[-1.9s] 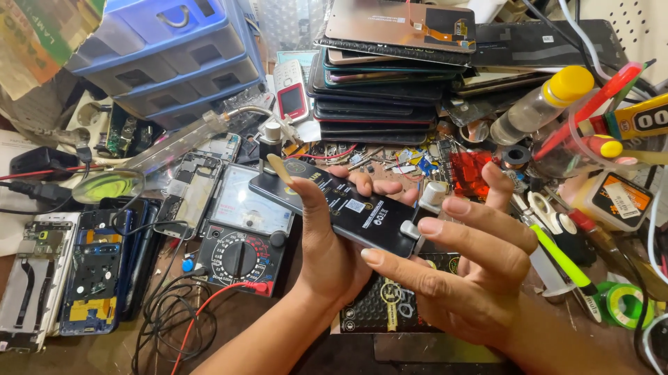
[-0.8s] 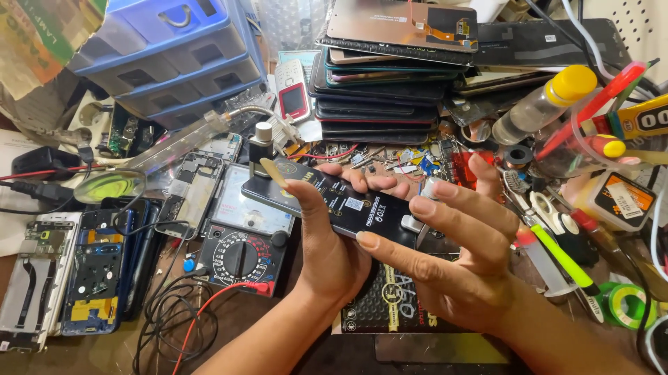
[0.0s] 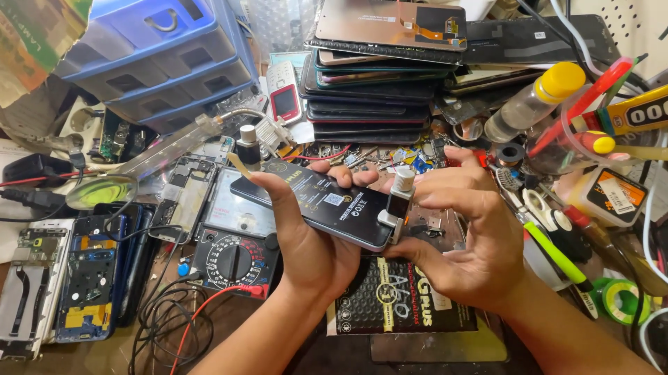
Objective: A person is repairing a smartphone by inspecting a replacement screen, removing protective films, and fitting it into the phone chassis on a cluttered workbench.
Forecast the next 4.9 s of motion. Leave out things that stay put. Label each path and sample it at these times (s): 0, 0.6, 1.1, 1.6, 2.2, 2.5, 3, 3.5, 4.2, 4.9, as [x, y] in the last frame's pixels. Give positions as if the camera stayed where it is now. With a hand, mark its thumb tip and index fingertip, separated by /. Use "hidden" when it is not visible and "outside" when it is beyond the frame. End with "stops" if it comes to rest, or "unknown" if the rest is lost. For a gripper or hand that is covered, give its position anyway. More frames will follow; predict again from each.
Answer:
black smartphone with OG Plus screen protector: [315, 202] [304, 200] [309, 202] [306, 202] [325, 210] [319, 212] [322, 206] [327, 208] [355, 209] [352, 185]
white and black screw clamp: [398, 204] [398, 197] [408, 215] [408, 211] [413, 206] [413, 205] [418, 185] [418, 192] [413, 294] [388, 277]
left hand: [255, 179]/[324, 171] [272, 175]/[312, 164] [322, 179]/[340, 148] [313, 182]/[330, 146] [297, 184]/[331, 182] [283, 188]/[322, 178] [296, 183]/[330, 180] [299, 186]/[334, 184] [357, 208]/[397, 141] [392, 188]/[394, 174]
right hand: [390, 252]/[434, 202] [397, 254]/[441, 195] [428, 209]/[410, 193] [441, 221]/[439, 153] [408, 251]/[386, 254] [425, 257]/[400, 260] [408, 242]/[360, 230] [396, 242]/[387, 237] [408, 223]/[390, 211] [397, 213]/[403, 211]

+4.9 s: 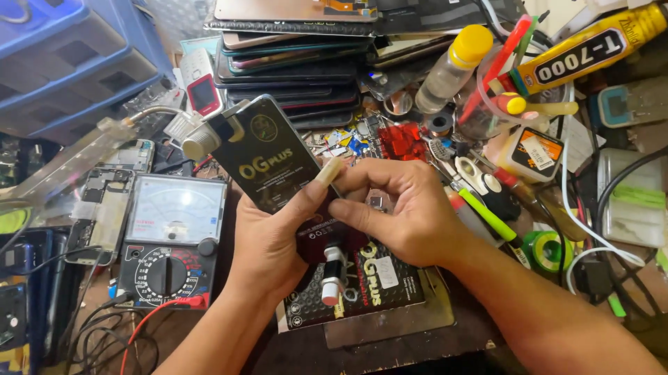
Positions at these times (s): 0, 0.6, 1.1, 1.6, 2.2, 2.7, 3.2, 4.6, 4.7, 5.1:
black smartphone with OG Plus screen protector: [284, 182] [274, 181] [266, 177] [278, 181] [284, 190] [283, 192] [269, 188] [269, 187] stops
white and black screw clamp: [333, 273] [326, 278] [330, 268] [330, 272] [329, 281] [325, 285] [323, 274] [322, 273] [316, 268] [321, 273]
left hand: [326, 181]/[329, 165] [305, 176]/[315, 159] [306, 172]/[304, 148] [296, 173]/[305, 144] [302, 174]/[322, 159] [293, 176]/[325, 183] [277, 169]/[301, 166] [270, 171]/[280, 144] [253, 167]/[292, 164] [267, 170]/[294, 162]
right hand: [333, 206]/[340, 203] [340, 228]/[323, 204] [337, 218]/[328, 199] [337, 218]/[332, 206] [342, 209]/[355, 224] [344, 224]/[346, 224] [339, 220]/[322, 212] [333, 217]/[323, 216] [335, 229]/[304, 201] [338, 224]/[318, 213]

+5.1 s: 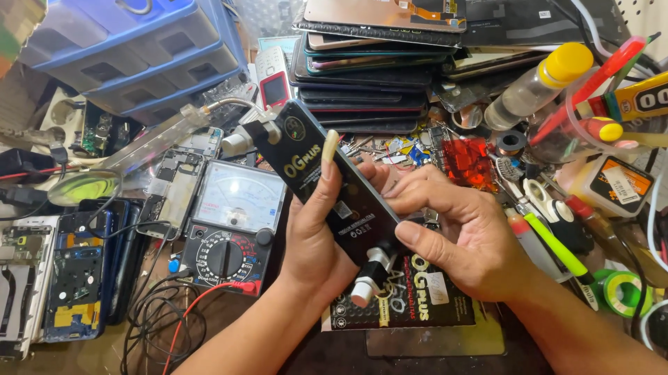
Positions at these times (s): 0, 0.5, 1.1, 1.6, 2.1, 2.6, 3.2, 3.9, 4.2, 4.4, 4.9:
black smartphone with OG Plus screen protector: [329, 183] [330, 182] [334, 186] [327, 184] [317, 175] [317, 175] [350, 192] [334, 183] [293, 163] [319, 178] [300, 169]
white and black screw clamp: [372, 275] [371, 271] [377, 276] [366, 257] [364, 233] [371, 231] [397, 265] [388, 256] [352, 229] [380, 250] [361, 235]
left hand: [332, 167]/[356, 163] [332, 163]/[352, 161] [339, 168]/[356, 160] [312, 158]/[350, 157] [319, 157]/[335, 138] [318, 157]/[343, 138] [359, 177]/[358, 148] [348, 170]/[349, 138] [298, 147]/[297, 121] [332, 166]/[336, 141] [307, 154]/[307, 127]
right hand: [402, 229]/[380, 215] [402, 229]/[380, 214] [400, 224]/[398, 224] [428, 177]/[428, 164] [408, 213]/[415, 211] [409, 215]/[408, 206] [410, 207]/[385, 185] [409, 215]/[384, 190] [415, 221]/[385, 207] [414, 219]/[384, 195] [419, 222]/[385, 200]

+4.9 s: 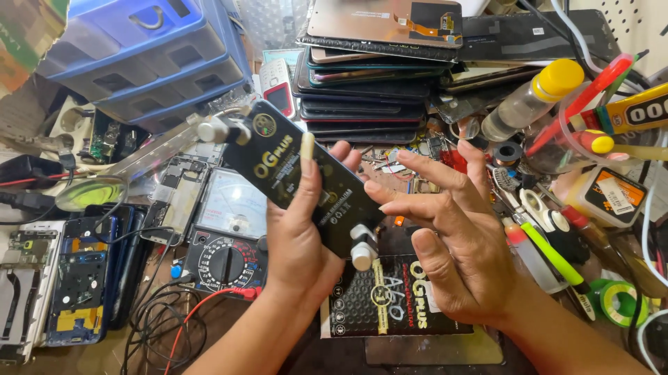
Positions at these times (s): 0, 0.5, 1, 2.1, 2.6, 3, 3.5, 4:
black smartphone with OG Plus screen protector: [304, 180] [298, 178] [300, 178] [305, 181] [344, 201] [333, 198] [309, 185] [299, 180]
white and black screw clamp: [363, 246] [361, 243] [360, 240] [365, 245] [397, 276] [392, 267] [372, 248] [358, 238]
left hand: [311, 166]/[311, 139] [307, 164]/[308, 138] [304, 162]/[305, 136] [312, 167]/[315, 142] [356, 186]/[354, 160] [344, 183]/[345, 156] [317, 173]/[315, 143] [302, 163]/[304, 137]
right hand: [420, 235]/[386, 213] [418, 236]/[384, 213] [419, 237]/[387, 218] [426, 242]/[388, 217] [420, 238]/[386, 204] [420, 243]/[382, 208] [420, 246]/[382, 214] [429, 256]/[383, 220]

